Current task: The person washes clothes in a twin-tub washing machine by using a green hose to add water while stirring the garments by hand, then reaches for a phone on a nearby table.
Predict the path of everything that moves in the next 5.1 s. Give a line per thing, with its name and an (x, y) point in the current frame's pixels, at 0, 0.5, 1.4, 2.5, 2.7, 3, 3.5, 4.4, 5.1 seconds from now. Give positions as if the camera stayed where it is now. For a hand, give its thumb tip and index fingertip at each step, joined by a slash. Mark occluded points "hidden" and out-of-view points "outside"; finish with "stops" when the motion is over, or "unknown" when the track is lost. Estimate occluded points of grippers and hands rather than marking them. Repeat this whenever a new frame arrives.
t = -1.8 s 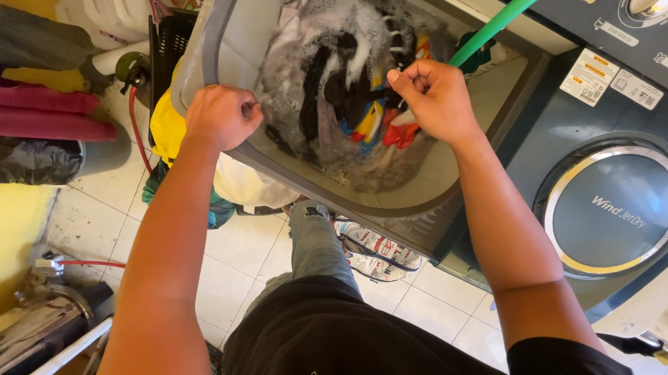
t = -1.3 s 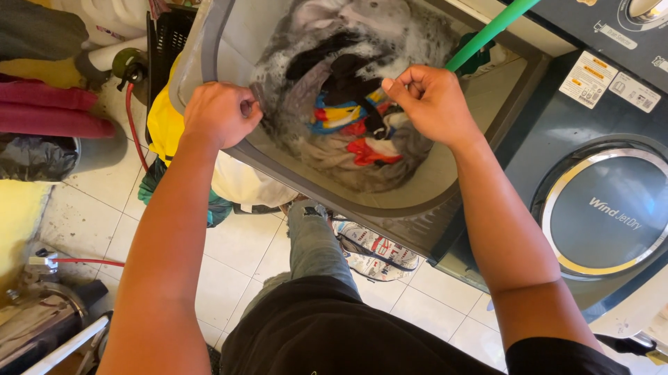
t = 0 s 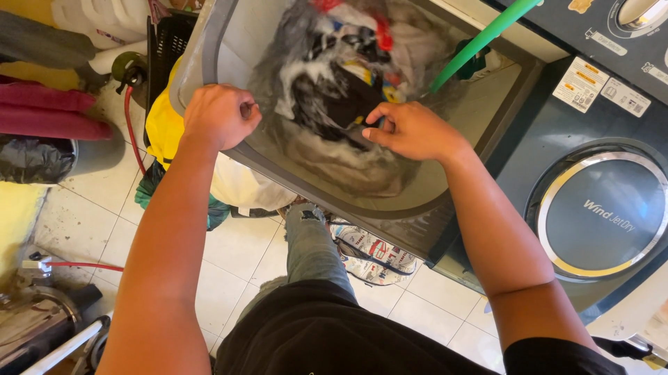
left hand: (256, 112)/(247, 116) (256, 112)/(246, 116) (256, 112)/(247, 116) (256, 109)/(246, 114) (256, 108)/(248, 113) (256, 109)/(248, 115) (255, 109)/(247, 115) (269, 103)/(259, 103) unknown
right hand: (370, 136)/(371, 127) (377, 133)/(392, 133) (371, 134)/(386, 133) (368, 133)/(380, 130) (369, 130)/(381, 127) (371, 131)/(380, 127) (369, 134)/(379, 128) (383, 126)/(396, 130) (366, 132)/(378, 139)

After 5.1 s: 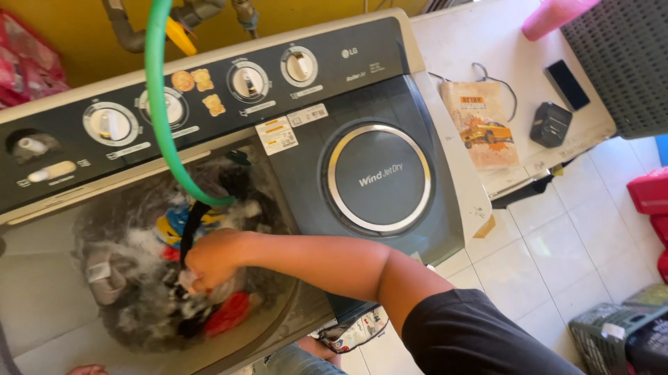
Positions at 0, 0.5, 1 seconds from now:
right hand: (195, 292)/(217, 279) (190, 298)/(200, 279) (192, 298)/(202, 277)

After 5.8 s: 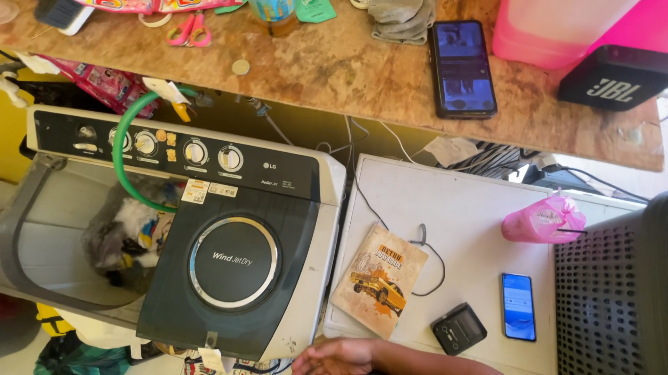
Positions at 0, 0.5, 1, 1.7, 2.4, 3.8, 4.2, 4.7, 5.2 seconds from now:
right hand: (309, 350)/(294, 366) (320, 340)/(310, 354) (321, 356)/(314, 356) (531, 326)/(545, 325) (530, 316)/(537, 318) (521, 330)/(536, 319) (524, 319)/(535, 319) (514, 313)/(537, 316) (514, 304)/(535, 314)

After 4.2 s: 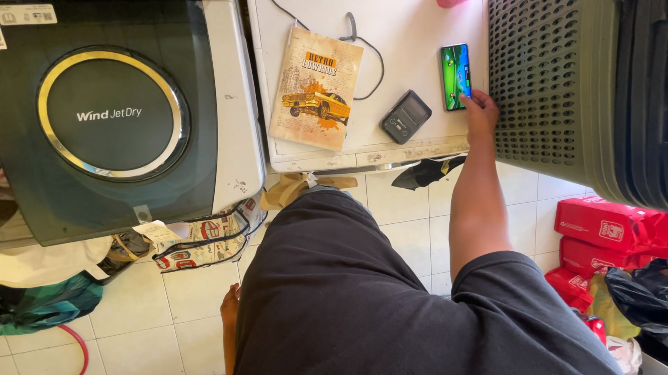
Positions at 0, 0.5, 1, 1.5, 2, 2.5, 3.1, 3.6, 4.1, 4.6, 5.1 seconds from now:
left hand: (237, 288)/(239, 284) (240, 286)/(247, 290) (240, 291)/(242, 287) (238, 291)/(245, 287) (243, 289)/(250, 287) (238, 286)/(245, 285) (249, 290)/(249, 288) (239, 286)/(244, 284) (234, 291)/(241, 289) (242, 289)/(250, 297) (228, 284)/(234, 282)
right hand: (460, 94)/(470, 91) (451, 92)/(471, 88) (451, 83)/(469, 88) (465, 80)/(470, 89) (464, 81)/(471, 89) (468, 75)/(467, 85) (467, 66)/(466, 89) (473, 70)/(469, 89) (450, 72)/(463, 64) (462, 87)/(470, 83) (465, 80)/(466, 78)

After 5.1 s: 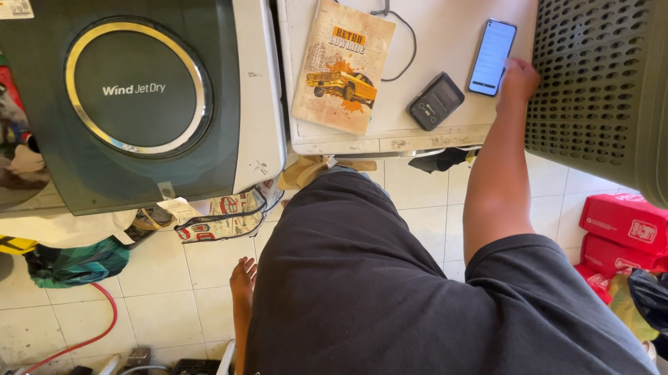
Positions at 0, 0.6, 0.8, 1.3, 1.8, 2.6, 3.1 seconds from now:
left hand: (243, 259)/(249, 258) (257, 263)/(258, 258) (248, 257)/(255, 256) (263, 263)/(267, 262) (252, 260)/(257, 258) (257, 258)/(265, 257) (245, 261)/(250, 258)
right hand: (508, 61)/(509, 59) (510, 71)/(515, 66) (510, 73)/(514, 67) (508, 77)/(512, 66) (508, 79)/(512, 68) (395, 68)/(396, 60) (201, 176)/(185, 143)

